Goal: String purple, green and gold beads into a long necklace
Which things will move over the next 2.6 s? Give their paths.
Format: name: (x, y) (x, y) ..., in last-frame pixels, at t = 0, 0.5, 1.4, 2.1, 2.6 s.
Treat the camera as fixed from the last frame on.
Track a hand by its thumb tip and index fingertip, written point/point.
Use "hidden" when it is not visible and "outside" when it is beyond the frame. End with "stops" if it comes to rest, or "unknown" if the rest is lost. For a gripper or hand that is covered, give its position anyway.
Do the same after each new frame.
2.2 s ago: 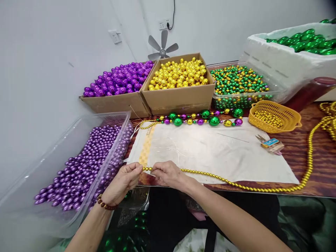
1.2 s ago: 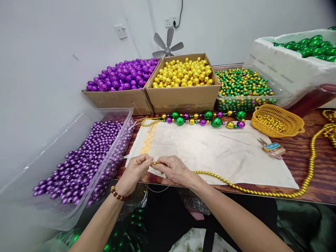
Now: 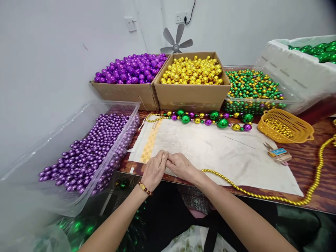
long gold bead strand: (284, 200) (288, 200) (288, 201) (274, 196) (278, 190)
left hand: (167, 154)/(168, 160) (169, 161)/(165, 167) (154, 123)/(155, 123) (165, 158)/(161, 164) (149, 160)/(146, 164)
right hand: (165, 159)/(165, 166) (168, 165)/(169, 166) (174, 157)/(172, 158) (166, 163)/(166, 162) (204, 168)/(200, 163)

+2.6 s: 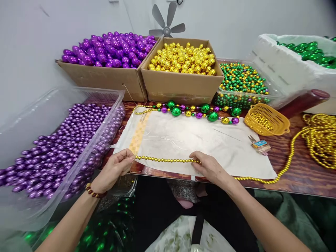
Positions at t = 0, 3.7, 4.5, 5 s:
long gold bead strand: (262, 181) outside outside outside
short gold bead strand: hidden (182, 155) (190, 150) (192, 151)
left hand: (134, 158)/(132, 162) (162, 146)/(160, 140) (226, 160)/(219, 167) (227, 159)/(221, 166)
right hand: (194, 163)/(190, 158) (231, 163)/(228, 161) outside (302, 149)/(304, 147)

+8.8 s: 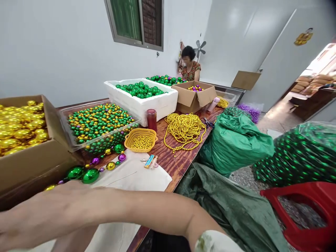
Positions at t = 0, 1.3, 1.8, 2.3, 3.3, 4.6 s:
thread snips: (149, 162) (149, 163) (143, 162) (151, 162) (164, 171) (163, 174)
blue lighter: (150, 160) (150, 160) (133, 163) (136, 164) stops

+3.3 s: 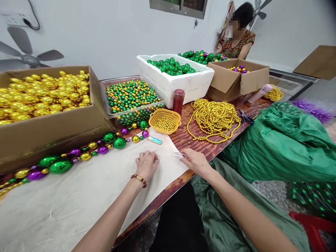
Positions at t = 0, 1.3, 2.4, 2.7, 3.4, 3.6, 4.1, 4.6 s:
thread snips: (181, 155) (181, 157) (180, 155) (155, 169) (160, 158) (154, 154) (148, 167) (170, 152)
white thread: (89, 200) (89, 200) (89, 200) (89, 200) (69, 212) (68, 212) (61, 215) (56, 222)
left hand: (156, 160)/(157, 161) (160, 160)/(161, 161) (153, 186)/(157, 176) (89, 199)/(93, 195) (135, 168)/(137, 168) (133, 168)/(135, 168) (124, 172)/(125, 173) (113, 176)/(116, 171)
right hand: (182, 158)/(181, 154) (182, 160)/(180, 156) (176, 159)/(176, 153) (151, 174)/(149, 169) (156, 161)/(155, 156) (148, 160)/(148, 155) (145, 172)/(144, 167) (163, 155)/(163, 152)

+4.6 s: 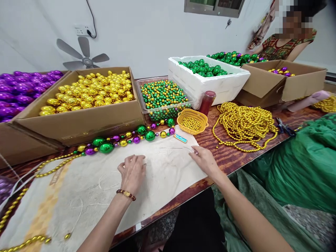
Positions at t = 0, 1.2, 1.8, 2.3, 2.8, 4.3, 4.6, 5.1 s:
long beading needle: (170, 148) (170, 148) (170, 148) (170, 148) (170, 148) (136, 202) (137, 201) (137, 206)
white thread: (108, 189) hidden hidden hidden (94, 207) (112, 190) (106, 193) (90, 214)
left hand: (145, 163)/(147, 159) outside outside outside (131, 249)/(139, 224) (128, 199)/(133, 188) (128, 200)/(133, 188) (122, 214)/(127, 193)
right hand: (191, 152)/(190, 149) (182, 152)/(182, 153) (182, 152)/(184, 148) (179, 153)/(181, 150) (177, 151)/(177, 146) (155, 159)/(158, 158) (154, 161)/(156, 163) (141, 193)/(138, 195)

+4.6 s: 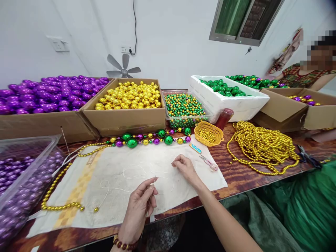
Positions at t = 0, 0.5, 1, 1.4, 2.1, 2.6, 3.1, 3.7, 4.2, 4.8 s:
long beading needle: (151, 196) (152, 201) (151, 209) (154, 208) (163, 206) (164, 205) (165, 206) (166, 207) (166, 201) (148, 187)
white thread: (134, 178) (129, 188) (126, 190) (125, 193) (121, 200) (118, 201) (118, 201) (118, 201) (120, 199) (136, 185)
left hand: (155, 186)/(156, 178) (156, 193)/(157, 179) (156, 201)/(156, 187) (157, 207)/(159, 192) (162, 217)/(168, 200) (161, 220)/(168, 204) (162, 220)/(168, 204) (164, 220)/(170, 204) (163, 218)/(175, 203) (151, 193)/(153, 177)
right hand: (174, 161)/(174, 163) (169, 181)/(165, 182) (166, 188)/(164, 194) (166, 198)/(162, 203) (173, 206)/(168, 215) (171, 211)/(167, 221) (173, 213)/(168, 221) (174, 210)/(169, 219) (175, 204)/(171, 207) (230, 176)/(228, 179)

